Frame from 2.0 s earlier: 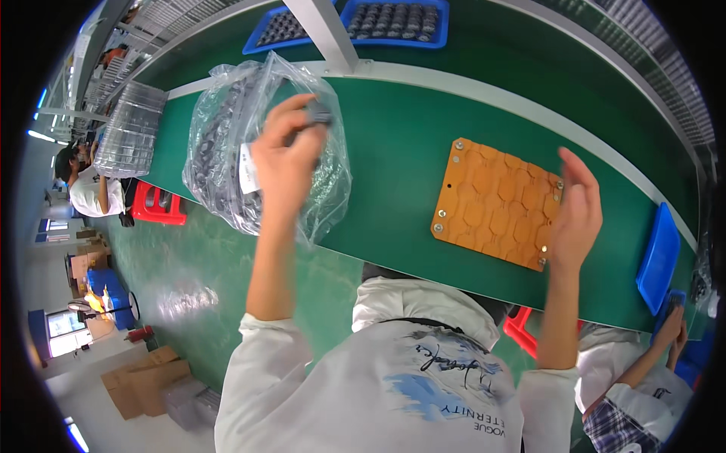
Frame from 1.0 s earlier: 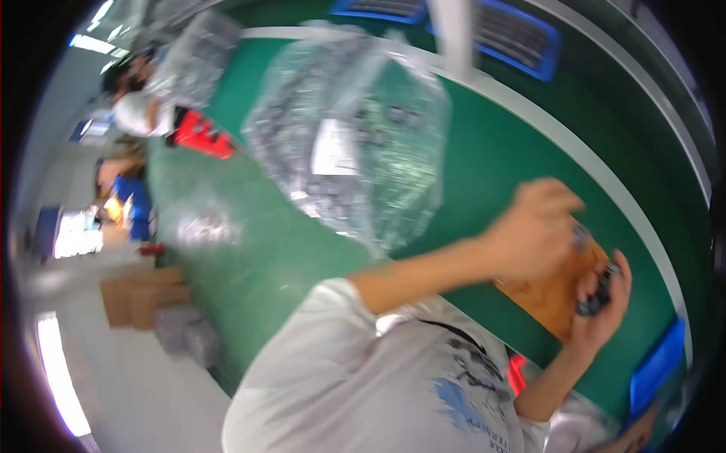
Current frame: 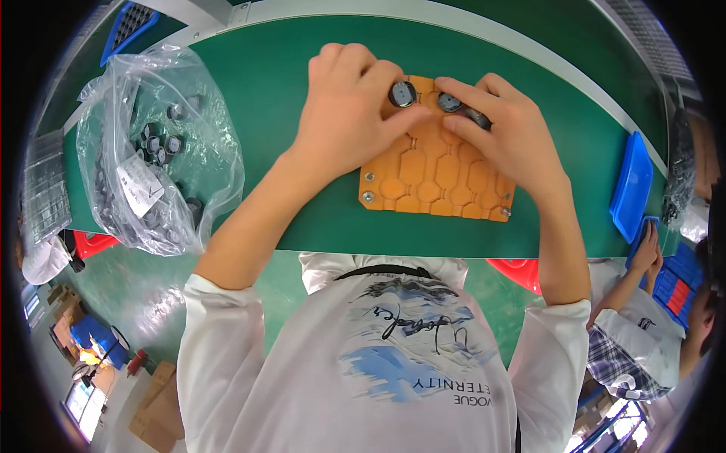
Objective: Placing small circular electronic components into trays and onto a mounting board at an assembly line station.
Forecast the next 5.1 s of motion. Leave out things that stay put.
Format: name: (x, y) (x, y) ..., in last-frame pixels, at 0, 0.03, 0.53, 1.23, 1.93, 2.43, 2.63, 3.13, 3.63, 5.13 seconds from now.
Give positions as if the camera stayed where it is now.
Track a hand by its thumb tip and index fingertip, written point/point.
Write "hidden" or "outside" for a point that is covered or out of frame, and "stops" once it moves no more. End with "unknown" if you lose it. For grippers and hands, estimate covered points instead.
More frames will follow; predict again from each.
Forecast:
round gray component: (450, 102) (448, 102) (443, 96) (436, 95) (428, 96) hidden hidden hidden hidden hidden
round gray component: hidden hidden hidden hidden hidden (472, 144) (473, 154) (477, 116) (475, 108) hidden
round gray component: hidden hidden hidden hidden hidden hidden (533, 157) (545, 147) (499, 164) (499, 117)
left hand: (394, 98)/(396, 83) (396, 96)/(398, 82) (408, 98)/(403, 79) (390, 100)/(404, 80) (396, 95)/(401, 73) (448, 128)/(464, 102) (462, 150)/(480, 132) (465, 125)/(480, 114) (459, 111)/(476, 98) (464, 115)/(481, 112)
right hand: (457, 114)/(451, 88) (455, 115)/(447, 87) (446, 105)/(449, 77) (450, 105)/(445, 80) (444, 109)/(452, 96) (456, 155)/(480, 103) (496, 156)/(511, 112) (524, 139)/(531, 118) (492, 174)/(495, 145) (506, 127)/(507, 120)

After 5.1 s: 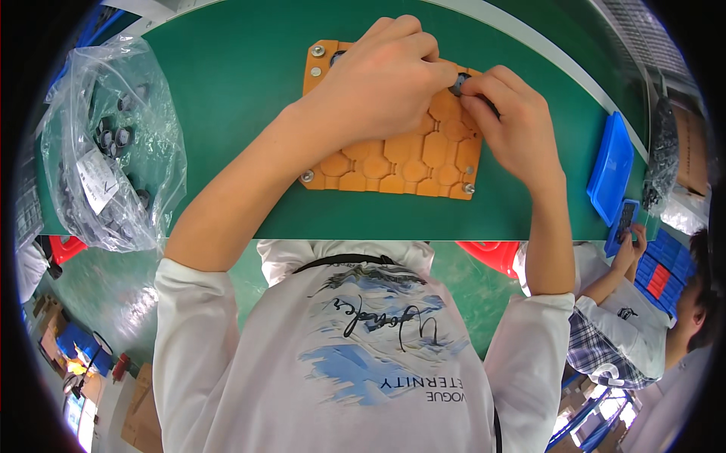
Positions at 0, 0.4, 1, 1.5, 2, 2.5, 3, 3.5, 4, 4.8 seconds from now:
round gray component: hidden hidden hidden hidden (330, 117) (332, 110) (339, 111) (344, 111) hidden hidden
round gray component: hidden hidden hidden hidden hidden (503, 126) (426, 123) (387, 111) (418, 126) (375, 116)
round gray component: hidden hidden hidden hidden hidden (517, 130) (446, 130) (446, 127) (447, 124) (424, 133)
left hand: (422, 85)/(441, 82) (432, 77)/(434, 72) (425, 92)/(432, 84) (466, 144)/(489, 124) (319, 118)/(324, 97) (318, 124)/(338, 94) (326, 124)/(346, 97) (339, 124)/(359, 93) (397, 137)/(417, 109) (363, 120)/(387, 99)
right hand: (471, 98)/(472, 91) (474, 97)/(476, 89) (522, 97)/(512, 85) (473, 123)/(435, 106) (501, 102)/(509, 88) (513, 139)/(516, 113) (438, 132)/(434, 99) (382, 124)/(372, 85) (438, 129)/(449, 111) (437, 144)/(430, 113)

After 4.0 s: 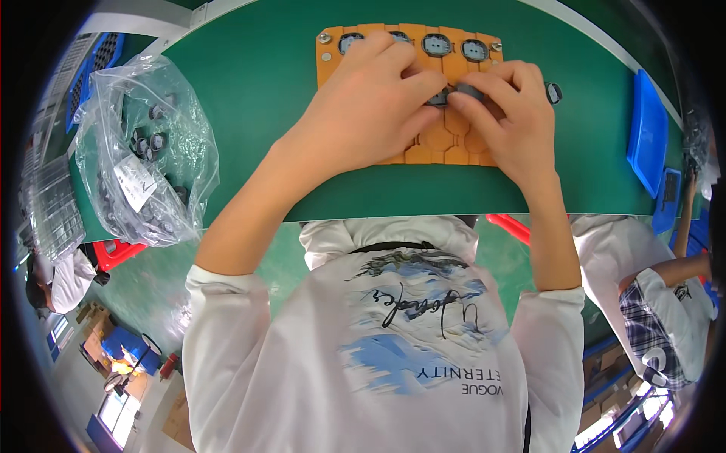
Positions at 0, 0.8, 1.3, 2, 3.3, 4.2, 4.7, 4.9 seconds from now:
round gray component: (438, 97) (394, 92) (406, 90) (399, 89) stops
round gray component: (467, 93) (446, 103) (445, 106) (438, 91) stops
round gray component: (552, 93) (552, 93) (552, 93) (552, 93) (544, 97) (478, 94) stops
left hand: (420, 112)/(435, 81) (383, 98)/(403, 75) (391, 98)/(405, 80) (345, 102)/(355, 78) (186, 135)/(169, 119) (172, 157)/(165, 143) (364, 151)/(373, 131) (353, 158)/(368, 132)
right hand: (460, 101)/(468, 81) (462, 115)/(448, 83) (450, 117)/(445, 83) (446, 105)/(436, 75) (533, 110)/(545, 80) (476, 109)/(479, 78) (488, 108)/(478, 82) (488, 110)/(480, 82)

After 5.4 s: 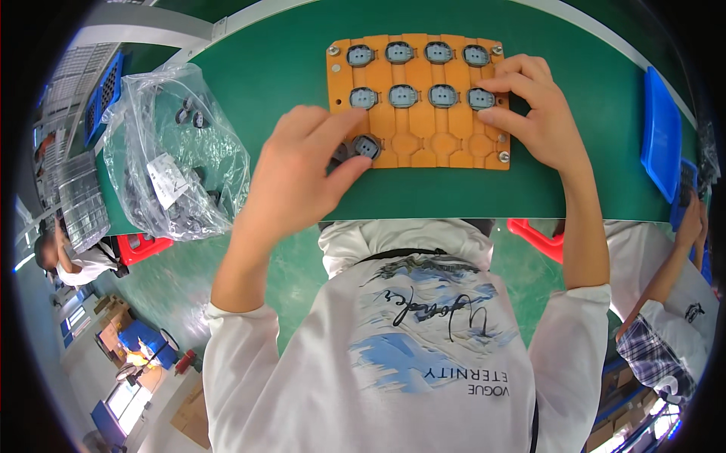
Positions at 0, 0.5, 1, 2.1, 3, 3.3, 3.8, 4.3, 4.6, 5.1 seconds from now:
round gray component: (339, 153) (343, 148) hidden hidden hidden (341, 142) (409, 143) (410, 151) (396, 145) (406, 147)
left hand: (353, 159)/(364, 121) (361, 160)/(364, 123) (362, 155)/(364, 125) (364, 159)/(380, 133) (360, 163)/(374, 135) (363, 159)/(372, 122) (402, 158)/(417, 127) (403, 162)/(417, 141) (391, 158)/(412, 135) (393, 158)/(411, 139)
right hand: (492, 115)/(487, 86) (485, 112)/(483, 85) (486, 103)/(483, 76) (458, 126)/(434, 84) (463, 130)/(442, 103) (463, 129)/(445, 96) (504, 97)/(498, 70) (496, 101)/(489, 81) stops

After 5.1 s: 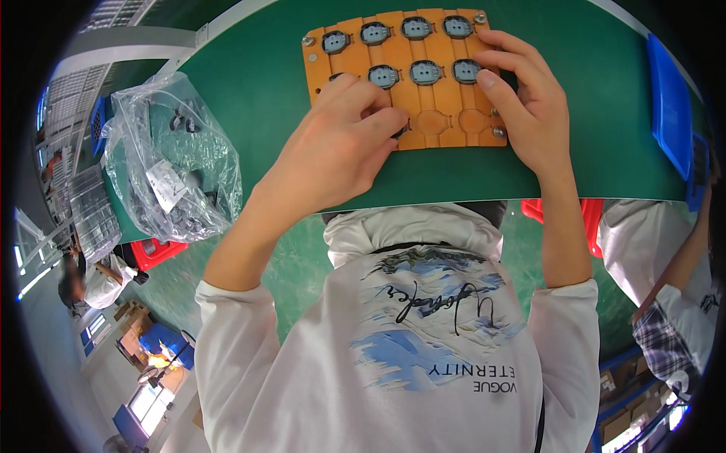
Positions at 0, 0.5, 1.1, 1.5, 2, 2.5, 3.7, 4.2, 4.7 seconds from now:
round gray component: (399, 131) (378, 124) stops
round gray component: hidden hidden hidden hidden (158, 141) (313, 101) (282, 126) (275, 118) (364, 113)
round gray component: hidden hidden hidden hidden hidden (411, 151) (548, 109) (539, 110) (531, 102)
left hand: (384, 144)/(399, 122) (358, 129)/(361, 92) (179, 116)/(165, 109) (219, 79)/(206, 72) (136, 132)/(152, 121) (343, 97)/(330, 68) (280, 143)/(273, 129) (278, 133)/(263, 109) (345, 133)/(354, 100)
right hand: (486, 76)/(479, 58) (498, 77)/(486, 61) (491, 79)/(485, 63) (493, 78)/(483, 64) (513, 64)/(506, 40) (391, 161)/(378, 111) (542, 119)/(546, 86) (539, 129)/(540, 90) (527, 116)/(531, 92)

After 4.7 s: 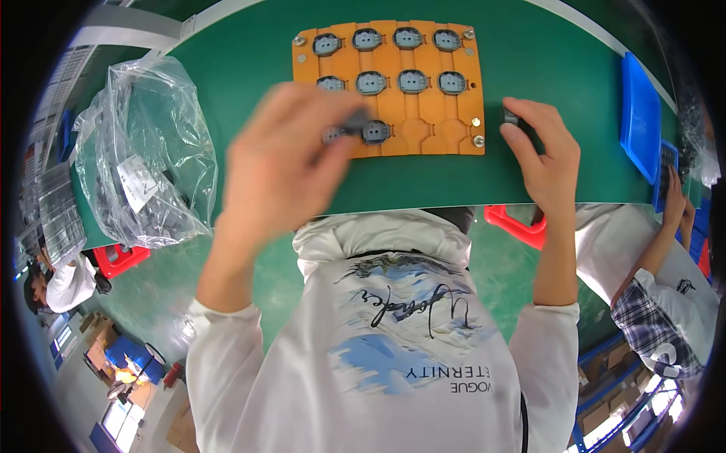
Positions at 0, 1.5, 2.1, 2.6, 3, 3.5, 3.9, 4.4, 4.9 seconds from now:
orange mounting board: (389, 88) (389, 88) (389, 88) (389, 88) (382, 88) outside outside outside outside
empty blue plastic tray: (641, 117) (641, 117) (641, 117) (641, 117) (641, 117) (641, 117) (641, 117) (570, 69) (371, 59)
round gray component: (355, 119) (423, 132) (413, 128) (411, 127) (411, 127) (411, 127) (411, 127) hidden hidden
round gray component: (512, 117) (451, 132) (452, 130) (451, 125) (451, 129) (451, 129) (451, 129) hidden hidden
left hand: (336, 137)/(349, 105) (412, 140)/(413, 127) (403, 125)/(410, 100) (284, 136)/(280, 131) (297, 140)/(278, 105) outside outside (311, 3)/(314, 3) (363, 52)/(351, 53)
right hand: (506, 130)/(513, 107) (464, 143)/(448, 121) (457, 142)/(450, 121) (456, 141)/(454, 113) (455, 146)/(462, 99) outside outside (534, 108)/(539, 73) (409, 153)/(371, 115)

